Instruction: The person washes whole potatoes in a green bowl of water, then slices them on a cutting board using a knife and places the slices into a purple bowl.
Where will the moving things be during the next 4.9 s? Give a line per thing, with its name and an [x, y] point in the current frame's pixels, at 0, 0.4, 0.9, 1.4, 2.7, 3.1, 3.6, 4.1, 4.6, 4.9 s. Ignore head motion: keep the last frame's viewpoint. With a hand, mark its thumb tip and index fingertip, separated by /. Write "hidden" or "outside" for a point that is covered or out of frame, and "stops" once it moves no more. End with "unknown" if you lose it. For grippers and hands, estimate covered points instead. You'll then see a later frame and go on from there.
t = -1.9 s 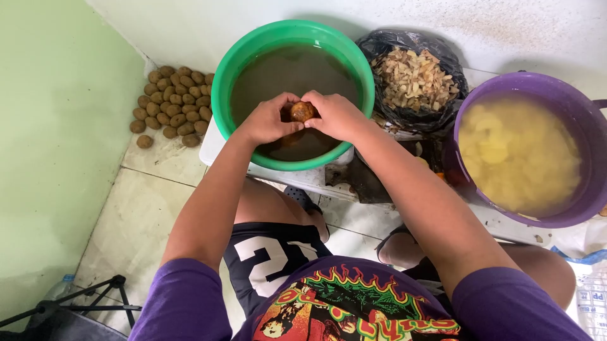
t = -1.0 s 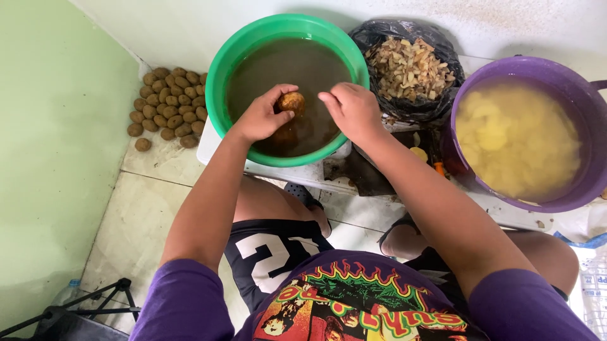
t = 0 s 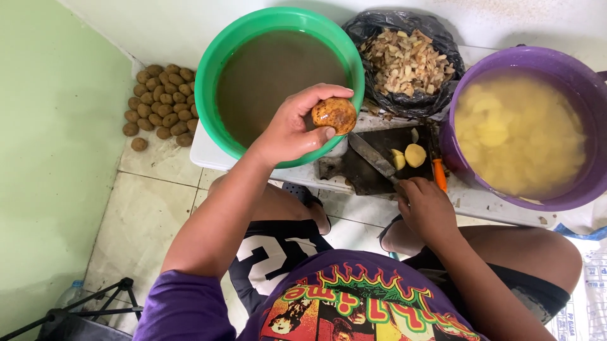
whole brown potato: [334, 116] [329, 108] [360, 117] [372, 124] [362, 56] [305, 90] [286, 74] stops
large kitchen knife: [381, 164] [398, 171] [370, 160] [380, 161] [409, 153] [389, 164] [383, 168] [367, 147] [398, 175] [419, 179]
peeled potato piece: [398, 162] [398, 162] [398, 162] [398, 162] [398, 162] [398, 162] [398, 162] [398, 162] [398, 162] [385, 159]
left hand: [334, 135]/[348, 98] [328, 119]/[334, 86] [358, 153]/[357, 97] [372, 154]/[368, 106] [354, 74]/[355, 42] [299, 102]/[305, 82] [283, 78]/[279, 79] [357, 129]/[372, 120] [374, 158]/[375, 151] [387, 168]/[390, 142]
right hand: [401, 199]/[401, 182] [412, 214]/[419, 193] [385, 195]/[396, 179] [393, 195]/[407, 183] [407, 197]/[422, 180] [393, 202]/[403, 188] [392, 209]/[395, 185] [368, 180]/[367, 167] [406, 215]/[408, 210] [422, 220]/[422, 216]

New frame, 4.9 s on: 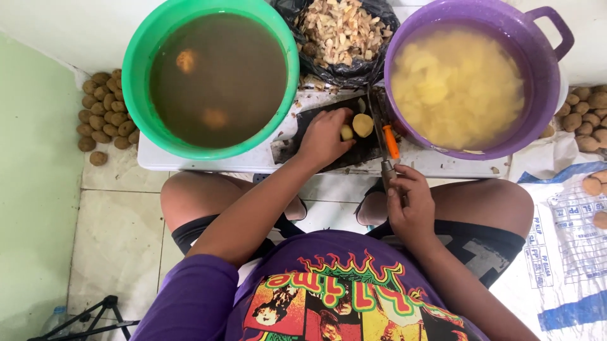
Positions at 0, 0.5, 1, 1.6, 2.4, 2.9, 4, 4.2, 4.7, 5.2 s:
large kitchen knife: [382, 147] [365, 151] [359, 149] [362, 153] [349, 157] [351, 160] [352, 160] [352, 160] [350, 164] [351, 165]
peeled potato piece: [346, 133] [330, 130] [323, 133] [326, 130] [331, 129] stops
small peeled potato wedge: [344, 124] [336, 122] [348, 108] stops
left hand: [352, 141]/[350, 113] [331, 140]/[334, 112] [322, 141]/[325, 120] [323, 137]/[325, 128] [326, 136]/[326, 133] [327, 138]/[326, 136] [327, 135]/[327, 131] stops
right hand: [391, 188]/[390, 184] [372, 186]/[383, 172] [374, 185]/[379, 165] [371, 186]/[378, 162] [363, 192]/[363, 169] [362, 198]/[362, 174] [366, 196]/[366, 174] [365, 197]/[366, 174] [362, 200]/[363, 177] [361, 197]/[361, 177]

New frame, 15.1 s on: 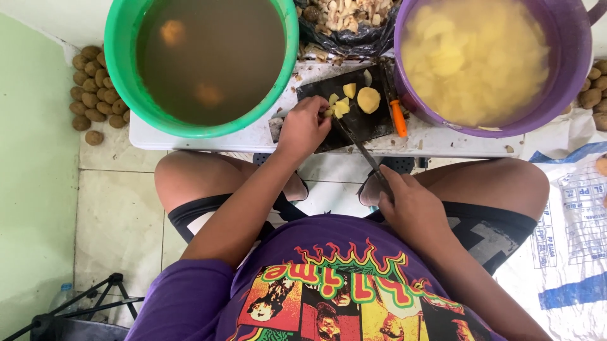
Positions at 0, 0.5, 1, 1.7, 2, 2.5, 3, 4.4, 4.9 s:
large kitchen knife: [365, 153] [370, 148] [364, 145] [368, 153] [360, 150] [393, 133] [543, 102] hidden hidden
peeled potato piece: [336, 110] [339, 107] [334, 109] [336, 112] [336, 114] [365, 97] hidden hidden hidden
left hand: [326, 119]/[325, 109] [335, 107]/[335, 112] [327, 120]/[336, 90] [330, 122]/[343, 98] [330, 124]/[340, 105] [361, 106]/[371, 91] [403, 52]/[433, 11] [435, 88]/[457, 70] [417, 114]/[446, 81]
right hand: [384, 196]/[384, 169] [393, 193]/[393, 168] [381, 179]/[376, 166] [389, 187]/[384, 174] [384, 175]/[374, 165] [416, 183]/[406, 159] [538, 167]/[543, 138] [373, 177]/[365, 151] [375, 180]/[369, 157]

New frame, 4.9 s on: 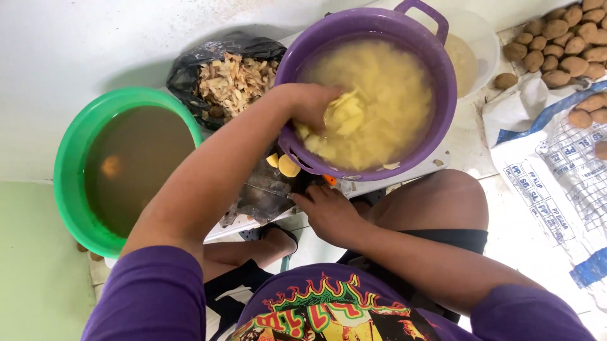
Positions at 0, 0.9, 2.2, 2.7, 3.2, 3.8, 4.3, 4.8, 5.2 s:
handful of potato slices: [345, 111] [341, 87] [347, 84] [359, 91] [360, 124] [357, 87] [376, 128] [355, 129] [362, 89]
left hand: [317, 141]/[337, 100] [324, 108]/[353, 79] [348, 92]/[352, 85] [361, 105]/[357, 72] [341, 160]/[353, 127] [345, 107]/[371, 79] [370, 163]/[377, 104] [333, 157]/[341, 131] [355, 105]/[354, 96]

